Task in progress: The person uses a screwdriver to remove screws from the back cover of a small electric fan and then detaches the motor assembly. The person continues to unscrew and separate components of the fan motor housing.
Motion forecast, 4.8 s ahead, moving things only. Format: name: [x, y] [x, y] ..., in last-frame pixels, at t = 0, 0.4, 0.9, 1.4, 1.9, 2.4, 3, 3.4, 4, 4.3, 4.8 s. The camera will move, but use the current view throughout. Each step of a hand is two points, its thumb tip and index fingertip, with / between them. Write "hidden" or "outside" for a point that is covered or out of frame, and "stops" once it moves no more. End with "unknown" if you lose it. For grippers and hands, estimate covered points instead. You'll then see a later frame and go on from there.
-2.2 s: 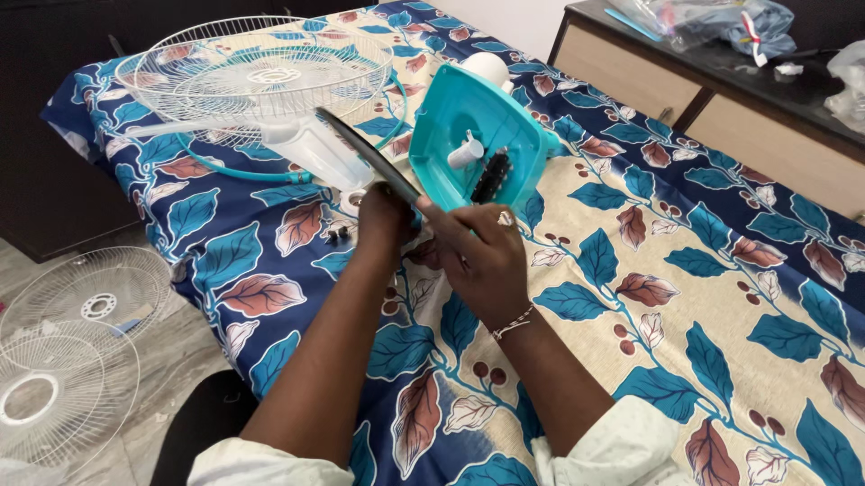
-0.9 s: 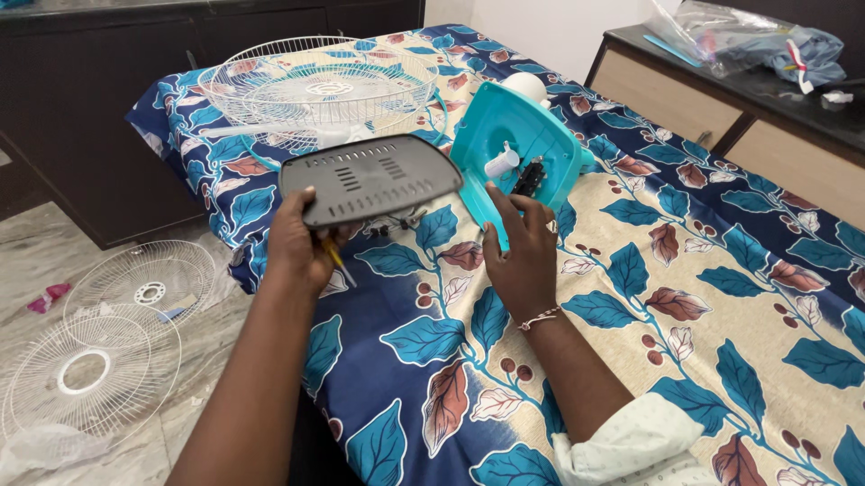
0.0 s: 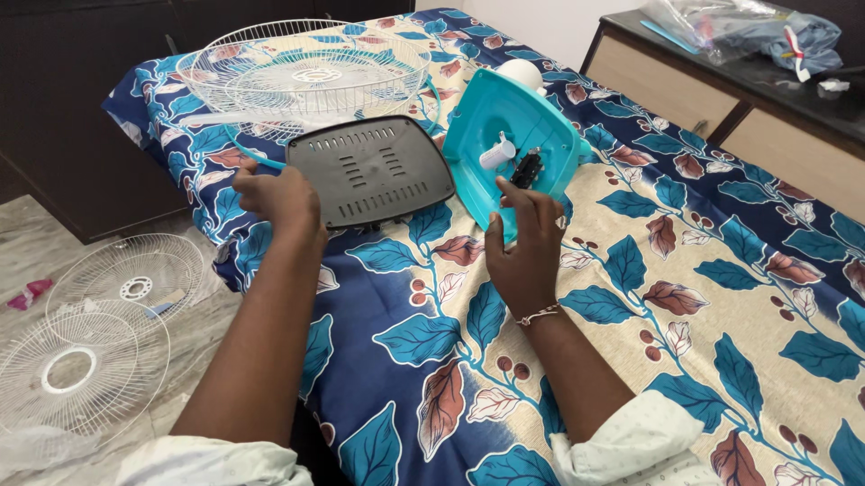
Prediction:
black vented cover plate: [369, 171] [391, 192] stops
yellow screwdriver: [296, 208] [286, 190] [348, 132] [464, 164] [484, 166] [474, 170] [464, 172] [484, 173] stops
left hand: [292, 174]/[252, 166] [290, 177]/[267, 173] [351, 124]/[325, 125] [454, 159]/[452, 149] [469, 161]/[461, 149] [476, 172]/[473, 160] [468, 175]/[467, 159] [482, 178]/[482, 162] [490, 176]/[490, 160] stops
right hand: [496, 219]/[500, 182] [522, 209]/[540, 174] [522, 209]/[538, 175] [534, 192]/[570, 145] [552, 91]/[537, 93] [550, 102]/[556, 107] [540, 105]/[542, 107] stops

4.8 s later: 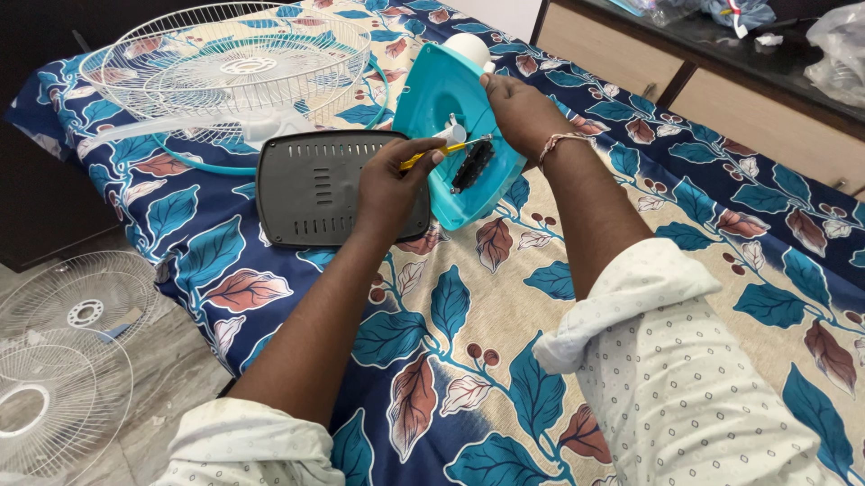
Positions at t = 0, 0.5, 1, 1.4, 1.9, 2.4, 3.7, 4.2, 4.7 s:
yellow screwdriver: [442, 151] [450, 146] [447, 137] [457, 136] [451, 156] [457, 137] [449, 143] [433, 137] [444, 146]
left hand: [441, 156]/[441, 141] [450, 148]/[441, 143] [453, 142]/[431, 120] [455, 126]/[430, 133] [448, 171]/[426, 144] [458, 115]/[431, 135] [464, 136]/[437, 138] [442, 143]/[427, 131] [450, 153]/[437, 141]

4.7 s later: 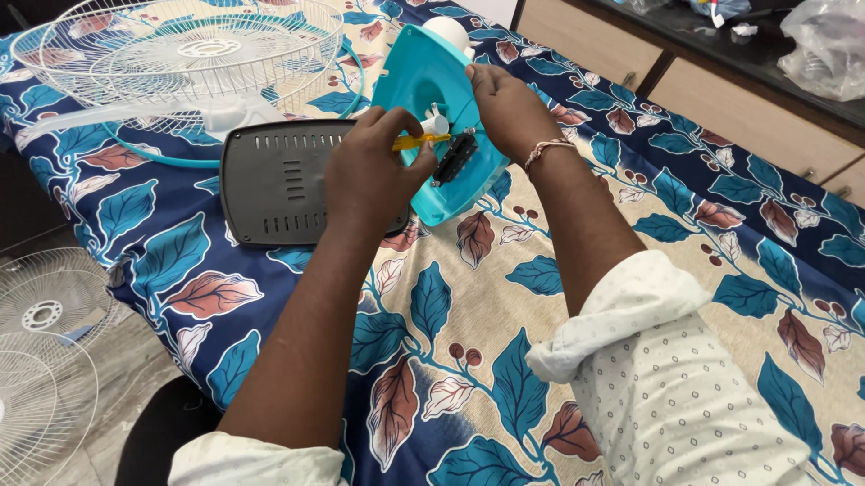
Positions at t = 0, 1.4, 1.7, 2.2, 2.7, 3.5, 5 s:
left hand: [428, 147]/[414, 134] [435, 145]/[420, 138] [441, 126]/[407, 122] [410, 115]/[389, 106] [398, 119]/[387, 119] [394, 122]/[392, 124] [388, 104]/[382, 120]

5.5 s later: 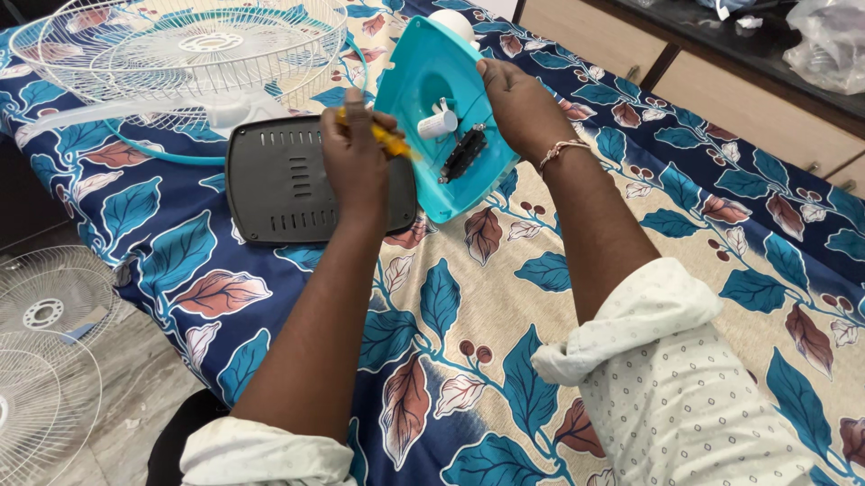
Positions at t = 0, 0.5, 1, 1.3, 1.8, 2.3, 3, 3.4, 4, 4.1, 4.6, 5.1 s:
yellow screwdriver: [388, 139] [447, 139] [462, 135] [461, 127] [469, 123] [467, 137] [425, 142] [434, 171] [414, 142] [400, 129] [381, 130] [411, 151]
teal fan base housing: [447, 119] [446, 117] [446, 114] [444, 114] [442, 111] [441, 115] [451, 115] [460, 116] [466, 120] [457, 118] stops
left hand: [358, 94]/[366, 119] [473, 137]/[468, 116] [479, 129]/[474, 119] [476, 126]/[464, 127] [479, 126]/[463, 132] [478, 131]/[471, 118] [450, 147]/[428, 145] [449, 183]/[437, 167] [429, 142]/[415, 142] [412, 132]/[417, 135] [385, 123]/[380, 107] [407, 143]/[399, 141]
right hand: [483, 63]/[484, 62] [481, 64]/[479, 61] [481, 66]/[480, 61] [478, 67]/[479, 62] [477, 66]/[478, 61] [477, 71]/[478, 64] [490, 63]/[491, 61] [507, 63]/[506, 61] [556, 100]/[538, 92] [525, 123]/[511, 133] [498, 161]/[485, 155] [457, 185]/[488, 151]

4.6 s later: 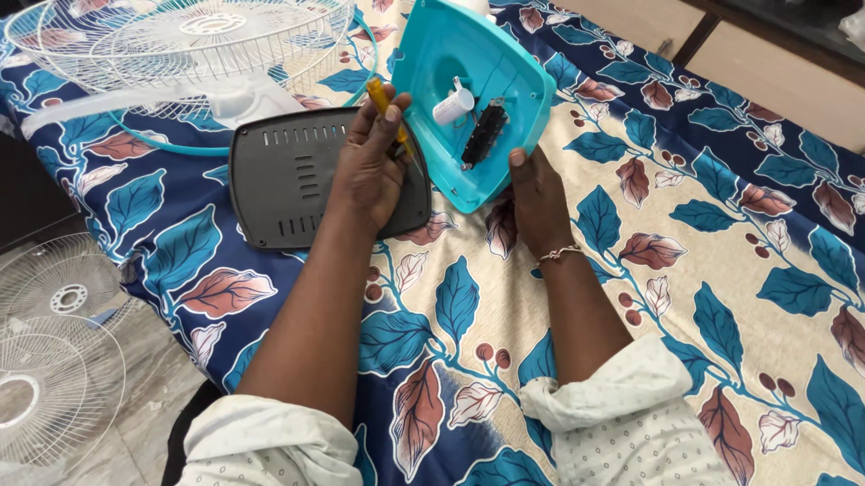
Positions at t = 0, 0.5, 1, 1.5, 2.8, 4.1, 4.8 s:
yellow screwdriver: [392, 117] [423, 140] [428, 152] [434, 141] [415, 164] stops
left hand: [395, 111]/[391, 92] [419, 131]/[411, 129] [434, 142]/[422, 139] [424, 139]/[414, 131] [413, 166]/[401, 156] [415, 172]/[403, 155] [416, 174]/[406, 156]
right hand: [515, 152]/[501, 144] [471, 176]/[506, 140] [463, 188]/[496, 155] stops

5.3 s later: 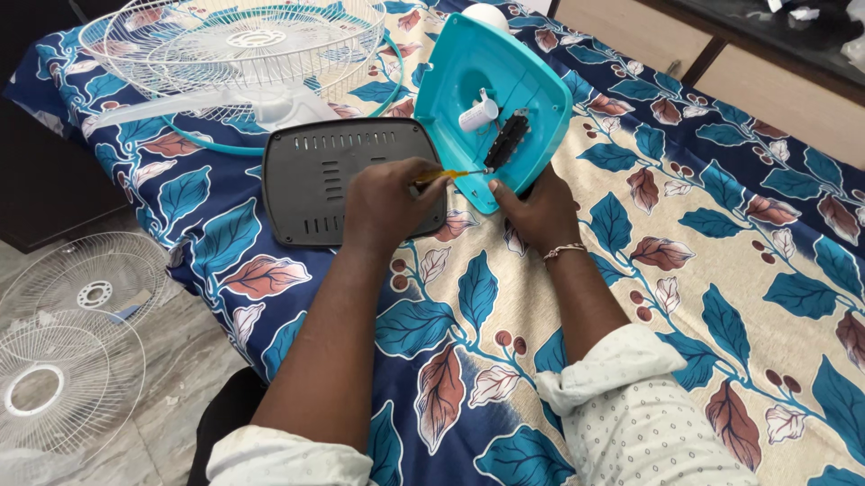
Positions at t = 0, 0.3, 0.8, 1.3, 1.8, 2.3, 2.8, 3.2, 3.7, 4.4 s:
yellow screwdriver: [443, 175] [448, 178] [448, 177] [457, 180] [455, 177] [456, 174] [456, 166] [455, 159] [458, 166] [457, 168]
left hand: [447, 180]/[436, 170] [448, 167]/[425, 184] [450, 176]/[423, 182] [463, 185]/[438, 187] [456, 185]/[442, 169] [454, 170]/[433, 183] [455, 168]/[432, 160] [454, 164]/[436, 148] [449, 150]/[430, 180] [450, 152]/[424, 180]
right hand: [492, 185]/[515, 160] [491, 185]/[515, 162] [503, 178]/[518, 158] [500, 167]/[522, 157] stops

